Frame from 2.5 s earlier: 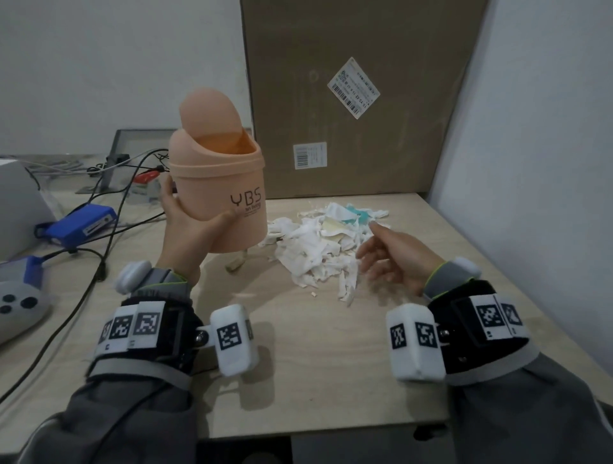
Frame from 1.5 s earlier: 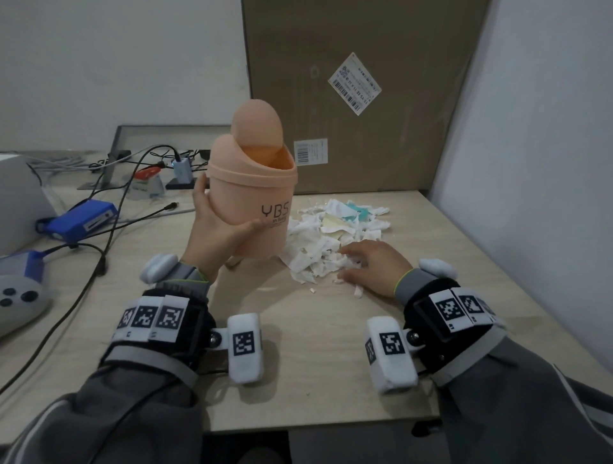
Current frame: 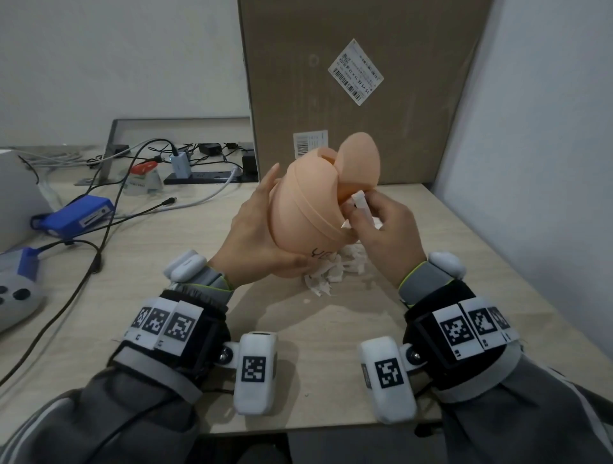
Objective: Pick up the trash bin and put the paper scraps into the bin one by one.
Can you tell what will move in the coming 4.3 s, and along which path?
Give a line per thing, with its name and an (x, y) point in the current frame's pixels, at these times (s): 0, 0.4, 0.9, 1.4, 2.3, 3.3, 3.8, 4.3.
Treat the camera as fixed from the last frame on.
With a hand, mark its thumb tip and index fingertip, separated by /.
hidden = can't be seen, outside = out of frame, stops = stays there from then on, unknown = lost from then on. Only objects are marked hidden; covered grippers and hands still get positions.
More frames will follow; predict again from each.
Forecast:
peach mini trash bin with swing lid: (312, 210) (313, 210) (313, 209) (314, 209) (281, 186) (169, 173) (207, 180) (230, 188)
pile of white and teal paper scraps: (338, 263) (338, 263) (338, 263) (338, 263) (338, 263) (325, 218) (348, 221) (348, 221)
left hand: (316, 258)/(278, 161) (314, 257)/(275, 162) (317, 256)/(275, 160) (315, 257)/(274, 163) (291, 227)/(230, 153) (193, 192)/(117, 167) (224, 205)/(155, 166) (249, 214)/(177, 168)
right hand: (347, 199)/(341, 211) (356, 199)/(359, 195) (388, 185)/(350, 193) (354, 198)/(338, 233) (392, 186)/(376, 183) (277, 268)/(285, 253) (279, 272)/(264, 267) (306, 245)/(296, 244)

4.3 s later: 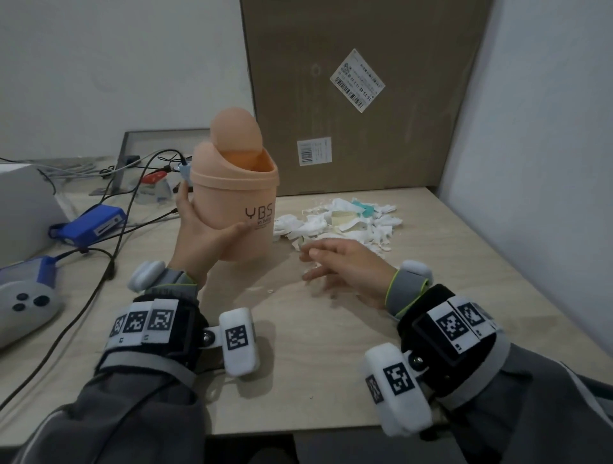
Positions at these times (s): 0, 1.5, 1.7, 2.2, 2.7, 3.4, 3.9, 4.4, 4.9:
peach mini trash bin with swing lid: (236, 197) (272, 210) (272, 210) (273, 211) (280, 209) (294, 210) (312, 211) stops
white and yellowish paper scraps: (345, 221) (376, 227) (377, 231) (374, 231) (370, 187) (354, 196) (355, 218) hidden hidden
left hand: (254, 222)/(185, 179) (281, 238)/(225, 179) (282, 238)/(225, 179) (284, 239)/(226, 178) (292, 244)/(236, 175) (298, 252)/(251, 171) (313, 263)/(273, 171) (320, 265)/(281, 172) (319, 264)/(280, 174)
right hand: (310, 251)/(300, 250) (407, 228)/(391, 214) (408, 236)/(394, 227) (389, 238)/(381, 249) (393, 201)/(385, 181) (386, 208)/(369, 188) (354, 217)/(347, 208) (357, 205)/(337, 221) (373, 200)/(340, 208)

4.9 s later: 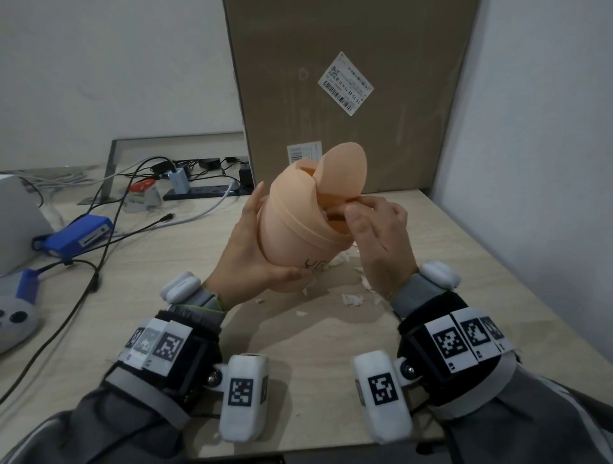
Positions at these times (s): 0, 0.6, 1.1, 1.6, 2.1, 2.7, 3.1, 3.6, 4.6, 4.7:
peach mini trash bin with swing lid: (303, 218) (303, 218) (296, 213) (231, 197) (212, 192) (198, 188) (187, 188) (173, 195) (174, 200) (177, 200)
pile of white and teal paper scraps: (345, 256) (345, 256) (345, 256) (345, 256) (345, 256) (322, 232) (323, 235) (314, 231) (271, 219) (277, 220)
left hand: (306, 274)/(265, 180) (305, 273)/(262, 179) (301, 261)/(247, 178) (257, 224)/(185, 184) (235, 218)/(169, 185) (219, 214)/(150, 190) (209, 211)/(142, 185) (201, 216)/(124, 194) (202, 217)/(131, 197) (205, 216)/(136, 198)
right hand: (359, 206)/(327, 215) (359, 205)/(329, 224) (395, 192)/(354, 203) (368, 235)/(367, 277) (330, 245)/(322, 287) (320, 235)/(306, 247) (255, 268)/(241, 285) (307, 240)/(295, 244) (269, 255)/(274, 240) (285, 257)/(287, 243)

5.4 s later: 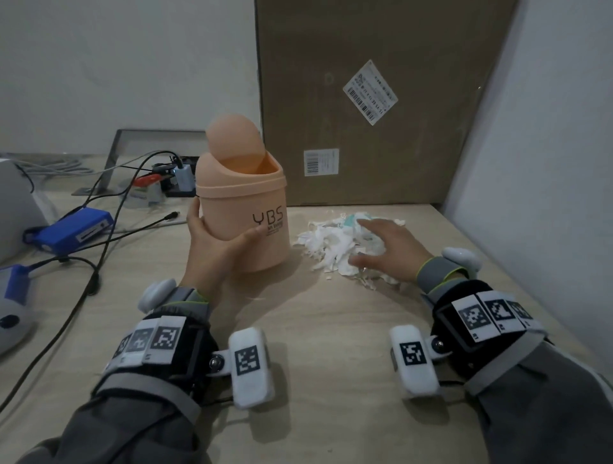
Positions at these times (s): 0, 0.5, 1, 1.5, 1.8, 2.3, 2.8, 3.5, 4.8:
peach mini trash bin with swing lid: (243, 205) (264, 212) (277, 218) (314, 219) (327, 225) (331, 229) (329, 226) (310, 220) (303, 215)
pile of white and teal paper scraps: (342, 244) (402, 256) stops
crumpled white paper strip: hidden (378, 255) (382, 257) (408, 190) (387, 204) (367, 228) (363, 216) hidden hidden
left hand: (265, 227)/(204, 193) (287, 237)/(223, 195) (297, 247)/(235, 194) (322, 267)/(268, 181) (333, 274)/(285, 184) (336, 281)/(293, 187) (338, 276)/(286, 189) (329, 262)/(261, 189) (324, 258)/(256, 185)
right hand: (349, 257)/(358, 219) (361, 268)/(367, 241) (391, 255)/(382, 253) (408, 193)/(407, 183) (376, 202)/(392, 203) (365, 211)/(360, 241) (404, 184)/(385, 198) (380, 204)/(379, 204) (411, 221)/(410, 215)

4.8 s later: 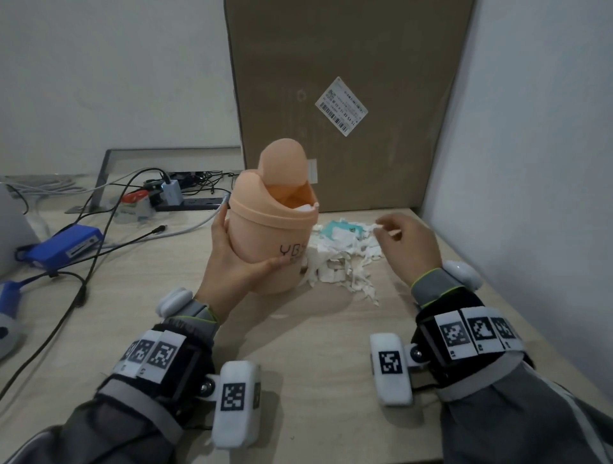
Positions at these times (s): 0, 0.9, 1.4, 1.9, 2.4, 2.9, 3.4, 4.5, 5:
peach mini trash bin with swing lid: (272, 224) (271, 227) (270, 226) (272, 228) (273, 230) (275, 230) (296, 233) (298, 234) (292, 226)
large white tissue scrap: (352, 255) (348, 260) (347, 265) (350, 249) (353, 239) (362, 204) (333, 223) (332, 233) (327, 222)
left hand: (291, 263)/(229, 198) (290, 263)/(224, 201) (286, 263)/(226, 200) (287, 265)/(227, 200) (285, 265)/(228, 200) (289, 268)/(231, 199) (302, 282)/(257, 197) (304, 284)/(259, 198) (300, 274)/(249, 197)
right hand: (376, 225)/(376, 220) (349, 284)/(346, 277) (349, 283)/(353, 251) (374, 248)/(360, 237) (373, 233)/(362, 239) (380, 216)/(378, 207) (348, 224)/(345, 212) (339, 228)/(333, 227) (377, 212)/(340, 210)

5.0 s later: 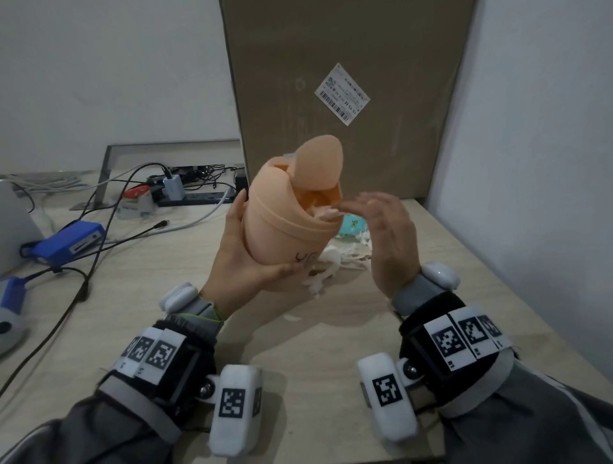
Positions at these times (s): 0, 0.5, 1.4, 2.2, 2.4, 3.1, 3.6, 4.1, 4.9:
peach mini trash bin with swing lid: (290, 218) (238, 208) (237, 210) (228, 210) (231, 210) (239, 212) (281, 218) (301, 227) (296, 225)
pile of white and teal paper scraps: (346, 251) (346, 251) (339, 250) (334, 245) stops
large white tissue scrap: (325, 212) (265, 173) (264, 175) (252, 174) (255, 175) (267, 179) hidden hidden hidden
thin white paper shreds: hidden (352, 263) (352, 263) (352, 263) (350, 261) (342, 249) (346, 200) hidden hidden
torn white paper piece: hidden (320, 259) (320, 259) (320, 259) (320, 259) (323, 257) (340, 275) stops
left hand: (298, 267)/(246, 189) (266, 235)/(194, 191) (263, 237)/(196, 196) (254, 235)/(190, 200) (255, 236)/(193, 199) (262, 240)/(199, 196) (293, 264)/(245, 191) (305, 277)/(267, 194) (301, 274)/(261, 196)
right hand: (377, 201)/(339, 200) (412, 237)/(415, 249) (370, 239)/(358, 257) (363, 239)/(364, 241) (340, 270)/(354, 223) (349, 248)/(351, 241) (350, 205)/(355, 189) (320, 214)/(323, 243) (351, 206)/(314, 226)

